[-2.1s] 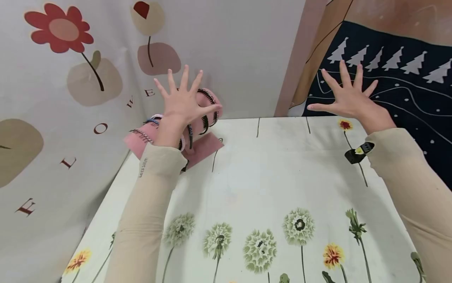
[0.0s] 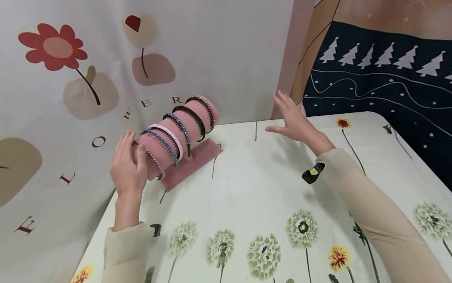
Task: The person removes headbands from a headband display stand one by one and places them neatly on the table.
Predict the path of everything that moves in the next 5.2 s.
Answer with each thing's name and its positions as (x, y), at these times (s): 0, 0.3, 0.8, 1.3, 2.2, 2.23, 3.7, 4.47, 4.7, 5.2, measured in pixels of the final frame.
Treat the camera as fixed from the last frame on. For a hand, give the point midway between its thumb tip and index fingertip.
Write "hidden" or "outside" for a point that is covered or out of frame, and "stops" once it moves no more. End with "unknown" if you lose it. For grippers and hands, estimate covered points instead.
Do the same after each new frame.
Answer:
black beaded headband: (206, 105) (206, 105) (206, 105) (206, 105) (205, 107) (206, 107) (216, 103) (232, 113) (235, 116) (239, 122)
left hand: (131, 138) (125, 141) (123, 146) (122, 146) (121, 148) (121, 149) (126, 154) stops
right hand: (264, 112) (257, 117) (245, 123) (228, 128) (206, 130) (206, 129) (222, 113) (240, 117) (244, 118) (250, 122)

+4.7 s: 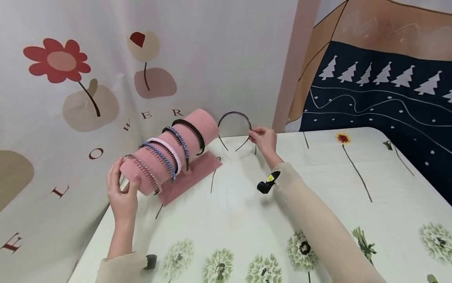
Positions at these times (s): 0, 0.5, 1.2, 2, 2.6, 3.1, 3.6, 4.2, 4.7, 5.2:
black beaded headband: (234, 128) (239, 135) (243, 143) (251, 147) stops
right hand: (244, 131) (249, 135) (253, 141) (260, 144) (260, 146) (260, 146) (262, 145) (259, 142) (230, 144) (200, 149)

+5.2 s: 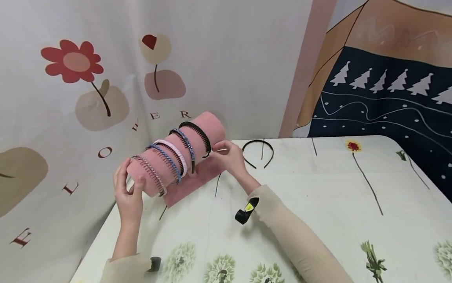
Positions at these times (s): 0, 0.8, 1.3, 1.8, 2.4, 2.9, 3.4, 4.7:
black toothed headband: (201, 131) (206, 124) (219, 117) (229, 119) (240, 121) (244, 122) (250, 124) (260, 131)
right hand: (206, 151) (212, 141) (223, 130) (236, 126) (248, 126) (255, 126) (261, 126) (273, 126)

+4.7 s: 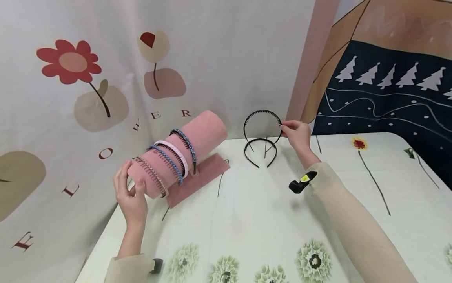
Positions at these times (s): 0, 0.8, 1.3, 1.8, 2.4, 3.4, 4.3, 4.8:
black toothed headband: (263, 130) (276, 136) (285, 140) (292, 143) (298, 146) (296, 150) stops
right hand: (276, 124) (289, 130) (298, 133) (304, 136) (309, 139) (307, 143) stops

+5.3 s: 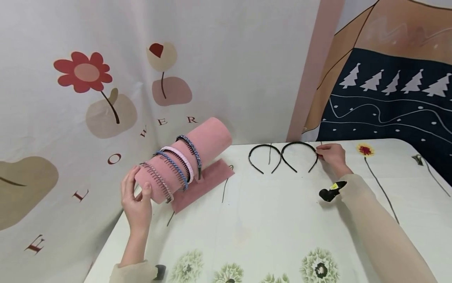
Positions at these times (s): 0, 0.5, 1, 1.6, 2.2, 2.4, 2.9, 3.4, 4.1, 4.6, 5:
right hand: (312, 150) (313, 149) (313, 149) (307, 146) (295, 144) (290, 143) (283, 144) (273, 145) (261, 149) (253, 153) (246, 155)

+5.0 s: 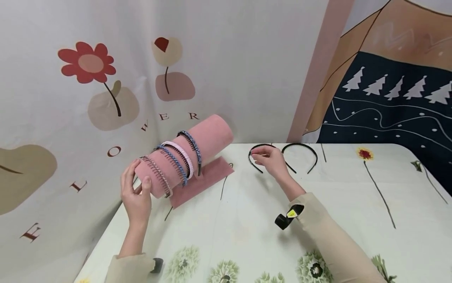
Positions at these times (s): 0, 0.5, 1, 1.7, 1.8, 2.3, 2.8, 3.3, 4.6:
black headband with blue beads: (194, 143) (194, 143) (194, 143) (194, 143) (194, 143) (194, 143) (194, 143) (194, 142) (210, 133)
right hand: (246, 154) (240, 154) (232, 156) (216, 160) (214, 160) (205, 159) (194, 154) (193, 152) (217, 155)

